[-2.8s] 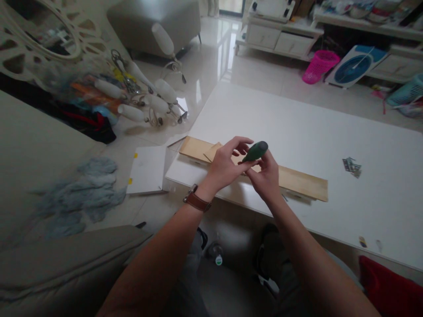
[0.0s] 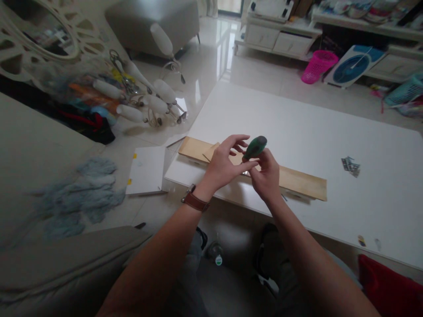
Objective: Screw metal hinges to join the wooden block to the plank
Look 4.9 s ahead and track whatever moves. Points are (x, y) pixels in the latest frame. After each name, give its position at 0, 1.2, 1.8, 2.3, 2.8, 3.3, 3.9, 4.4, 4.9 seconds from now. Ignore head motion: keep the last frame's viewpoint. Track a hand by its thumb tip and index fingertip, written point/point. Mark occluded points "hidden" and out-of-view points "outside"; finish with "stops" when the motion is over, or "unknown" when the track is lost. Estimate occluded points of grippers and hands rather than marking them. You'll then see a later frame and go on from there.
green-handled screwdriver: (252, 151) (295, 181) (299, 179) (301, 175) (299, 174) (299, 174) (285, 174) (278, 174) (278, 177)
left hand: (254, 161)/(250, 139) (253, 167)/(262, 162) (251, 170)/(257, 169) (244, 189)/(248, 187) (254, 192)/(254, 191) (255, 190)/(252, 193) (249, 193)/(246, 193) (251, 196)/(247, 193) (252, 192)/(252, 191)
right hand: (246, 162)/(247, 153) (285, 185)/(289, 180) (287, 180)/(294, 178) (291, 174)/(299, 170) (290, 173)/(298, 167) (290, 172)/(298, 167) (272, 167)/(285, 172) (265, 167)/(270, 166) (264, 173)/(269, 171)

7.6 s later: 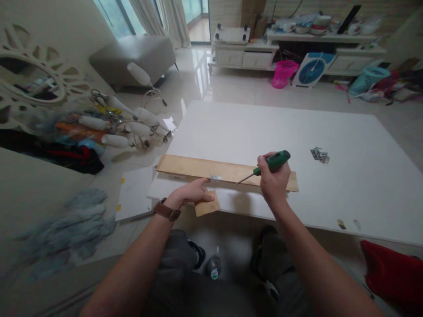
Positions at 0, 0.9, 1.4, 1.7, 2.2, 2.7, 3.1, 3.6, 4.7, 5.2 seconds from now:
small square wooden block: (208, 204) (203, 199) (211, 197) (211, 198) (212, 193) stops
left hand: (215, 201)/(215, 188) (208, 197)/(211, 186) (213, 194)/(211, 192) (212, 194)/(210, 193) (212, 191)/(205, 179) (213, 190)/(211, 177) stops

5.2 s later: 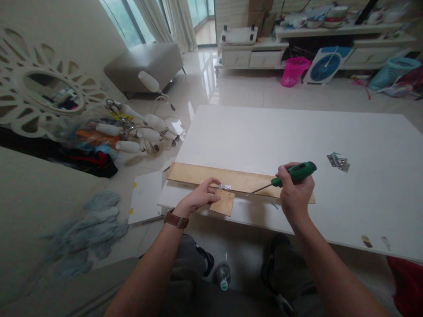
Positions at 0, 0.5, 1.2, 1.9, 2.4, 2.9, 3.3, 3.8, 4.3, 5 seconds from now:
green-handled screwdriver: (286, 178) (285, 178) (285, 178) (285, 175) (276, 176) (272, 174) (266, 171) (262, 173) (262, 174) (252, 177)
left hand: (221, 200)/(220, 186) (220, 200)/(219, 186) (221, 200)/(220, 187) (223, 199)/(215, 196) unknown
right hand: (279, 166)/(283, 169) (278, 166)/(282, 169) (279, 166)/(283, 169) (277, 164)/(282, 166) (270, 163)/(276, 164) (262, 168)/(277, 165) (254, 170)/(272, 166) (248, 174)/(265, 165) (247, 177)/(264, 166) (238, 182)/(251, 173)

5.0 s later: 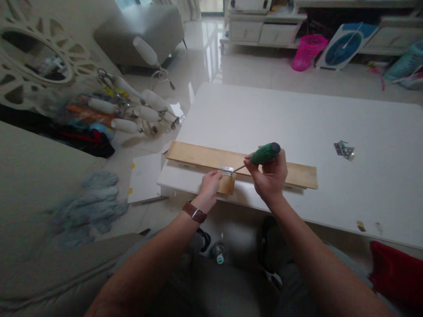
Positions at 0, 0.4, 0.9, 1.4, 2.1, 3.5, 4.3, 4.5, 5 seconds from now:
green-handled screwdriver: (259, 157) (249, 157) (244, 151) (248, 155) (248, 153) (248, 157) (249, 158) (249, 154) (243, 152)
right hand: (243, 161)/(257, 153) (239, 164)/(246, 150) (233, 159)/(244, 146) (235, 161)/(242, 151) (240, 160)/(246, 151) (239, 162)/(245, 156) (237, 162)/(242, 151) (236, 161)/(242, 149) (238, 161)/(240, 153)

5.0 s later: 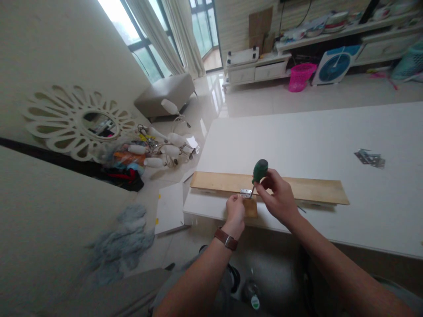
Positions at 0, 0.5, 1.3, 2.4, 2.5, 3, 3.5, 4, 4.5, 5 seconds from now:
green-handled screwdriver: (258, 174) (263, 173) (262, 175) (263, 177) (263, 176) (264, 178) (259, 177) (266, 179) (260, 179) (264, 179)

